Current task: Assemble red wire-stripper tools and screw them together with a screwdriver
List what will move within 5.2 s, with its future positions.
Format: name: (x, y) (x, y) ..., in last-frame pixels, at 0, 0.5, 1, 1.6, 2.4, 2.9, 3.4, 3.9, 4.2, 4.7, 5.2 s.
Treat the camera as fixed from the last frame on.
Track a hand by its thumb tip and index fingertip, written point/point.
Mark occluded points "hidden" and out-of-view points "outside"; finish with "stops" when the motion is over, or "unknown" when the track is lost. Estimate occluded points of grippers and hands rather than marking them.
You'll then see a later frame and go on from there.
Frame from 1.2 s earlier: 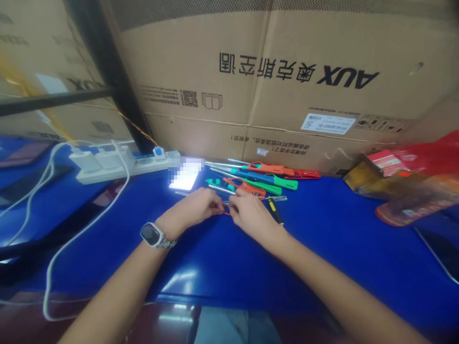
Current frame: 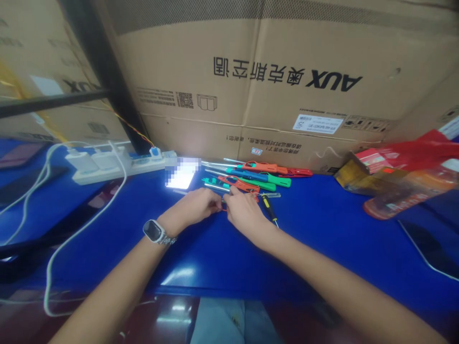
red lighter body with metal tube: (224, 204) (225, 205) (233, 202) (233, 204) (235, 204) stops
left hand: (216, 209)/(219, 214) (219, 210)/(219, 214) (236, 207)/(234, 195) (233, 209)/(233, 204) (231, 209)/(232, 207) (230, 208)/(230, 208) (232, 208)/(238, 203) stops
right hand: (231, 206)/(226, 205) (230, 211)/(225, 203) (247, 198)/(238, 191) (242, 207)/(235, 199) (238, 216)/(235, 198) (248, 211)/(240, 194) (254, 204)/(247, 186) (253, 211)/(244, 201) (250, 210)/(244, 200) (235, 215)/(236, 198) (241, 217)/(238, 199)

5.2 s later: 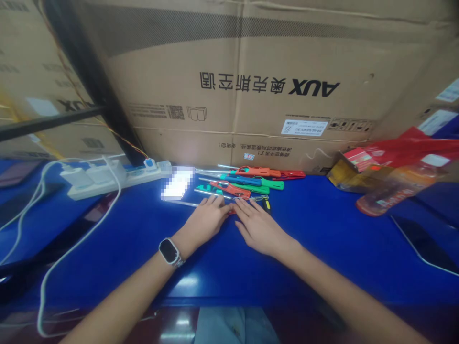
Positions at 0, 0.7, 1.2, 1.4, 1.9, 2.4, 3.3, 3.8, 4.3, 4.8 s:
red lighter body with metal tube: (231, 206) (218, 212) (217, 212) (217, 212) (217, 211) (218, 212) (216, 214) (217, 215) (213, 213) (213, 213)
left hand: (228, 214)/(233, 207) (205, 212)/(210, 210) (198, 212)/(205, 210) (196, 211)/(204, 210) (194, 214)/(200, 211) (206, 211)/(200, 213) (203, 212)/(206, 212) stops
right hand: (236, 222)/(232, 204) (232, 228)/(232, 206) stops

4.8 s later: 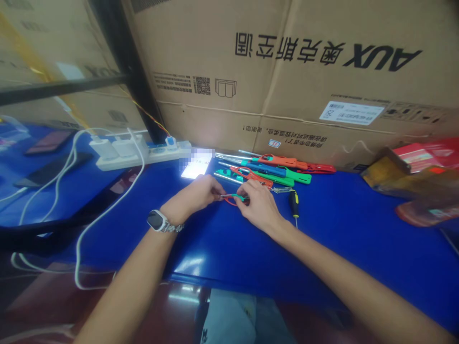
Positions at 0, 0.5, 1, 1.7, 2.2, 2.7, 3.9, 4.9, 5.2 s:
red lighter body with metal tube: (232, 199) (231, 199) (233, 199) (232, 199) (237, 196) (245, 199) stops
red casing half: (256, 179) (256, 179) (256, 179) (256, 179) (256, 179) (253, 172) (257, 189) (246, 196) (248, 196)
left hand: (221, 198)/(226, 197) (215, 196)/(225, 199) (217, 195)/(227, 197) (217, 197)/(225, 198) (223, 194)/(232, 187) (235, 174)/(243, 165) (246, 184)/(249, 178) (242, 205)/(240, 194) (243, 205)/(239, 195)
right hand: (237, 196)/(238, 198) (238, 198)/(237, 200) (239, 198)/(239, 203) (240, 203)/(235, 201) (250, 195)/(243, 190) (252, 177)/(252, 173) (256, 198)/(254, 185) (246, 206)/(246, 196) (246, 204)/(245, 195)

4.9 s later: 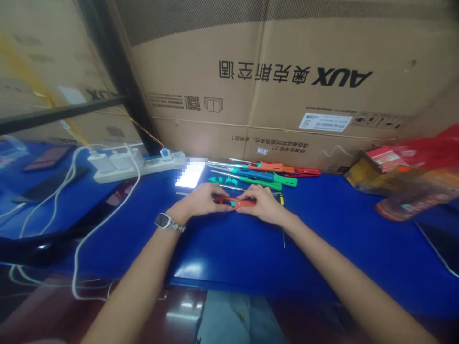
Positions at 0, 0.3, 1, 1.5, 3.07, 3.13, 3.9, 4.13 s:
red lighter body with metal tube: (231, 204) (233, 204) (234, 203) (237, 204) (207, 200) stops
red casing half: (235, 202) (238, 201) (238, 201) (241, 201) (199, 212) (199, 212) (184, 209) (185, 210)
left hand: (233, 210)/(231, 200) (234, 210)/(231, 201) (236, 208)/(234, 203) (241, 205)/(238, 205) (226, 169)/(224, 183) (228, 171)/(224, 184) (232, 189)/(224, 193) (231, 190)/(224, 194)
right hand: (237, 211)/(237, 202) (237, 209)/(236, 201) (242, 209)/(245, 203) (244, 208)/(247, 209) (233, 181)/(235, 178) (233, 180)/(235, 178) (235, 185)/(239, 184) (256, 176)/(258, 182)

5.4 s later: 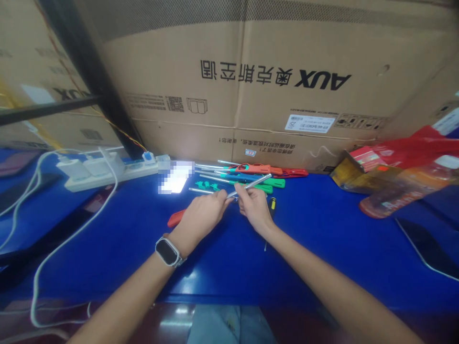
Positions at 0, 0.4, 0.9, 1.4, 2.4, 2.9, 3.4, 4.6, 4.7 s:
small green collar: hidden hidden hidden hidden (251, 193) (261, 182) (258, 181) (236, 193) (234, 194)
right hand: (235, 184)/(241, 202) (235, 185)/(238, 199) (240, 186)/(239, 194) (243, 183)/(242, 193) (250, 179)/(246, 181) (262, 175)/(258, 174) (253, 178)/(250, 166) (228, 187)/(238, 204) (233, 186)/(242, 202)

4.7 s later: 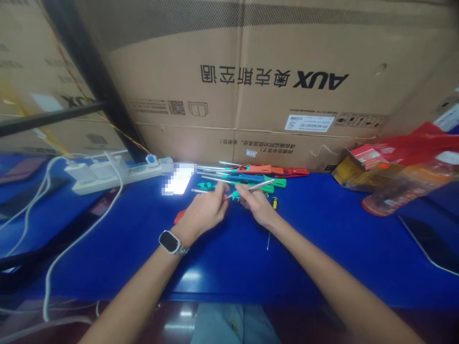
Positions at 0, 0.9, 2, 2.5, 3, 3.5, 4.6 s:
red lighter body with metal tube: (208, 204) (216, 202) (222, 201) (227, 191) (230, 191) (232, 195) (223, 196)
red casing half: (181, 216) hidden hidden (228, 202) (235, 195) (236, 196) (226, 197)
small green collar: (235, 194) (231, 194) (231, 196) (224, 162) (213, 178) (217, 187) hidden
left hand: (225, 200)/(226, 194) (228, 200)/(234, 187) (235, 203)/(239, 184) (246, 165)/(243, 170) (223, 181)/(224, 177) (226, 194)/(228, 188) (207, 168)/(206, 181)
right hand: (235, 186)/(243, 202) (233, 190)/(236, 202) (231, 192)/(232, 202) (235, 190)/(236, 195) (237, 197)/(238, 202) (234, 201)/(232, 200) (221, 202)/(225, 203)

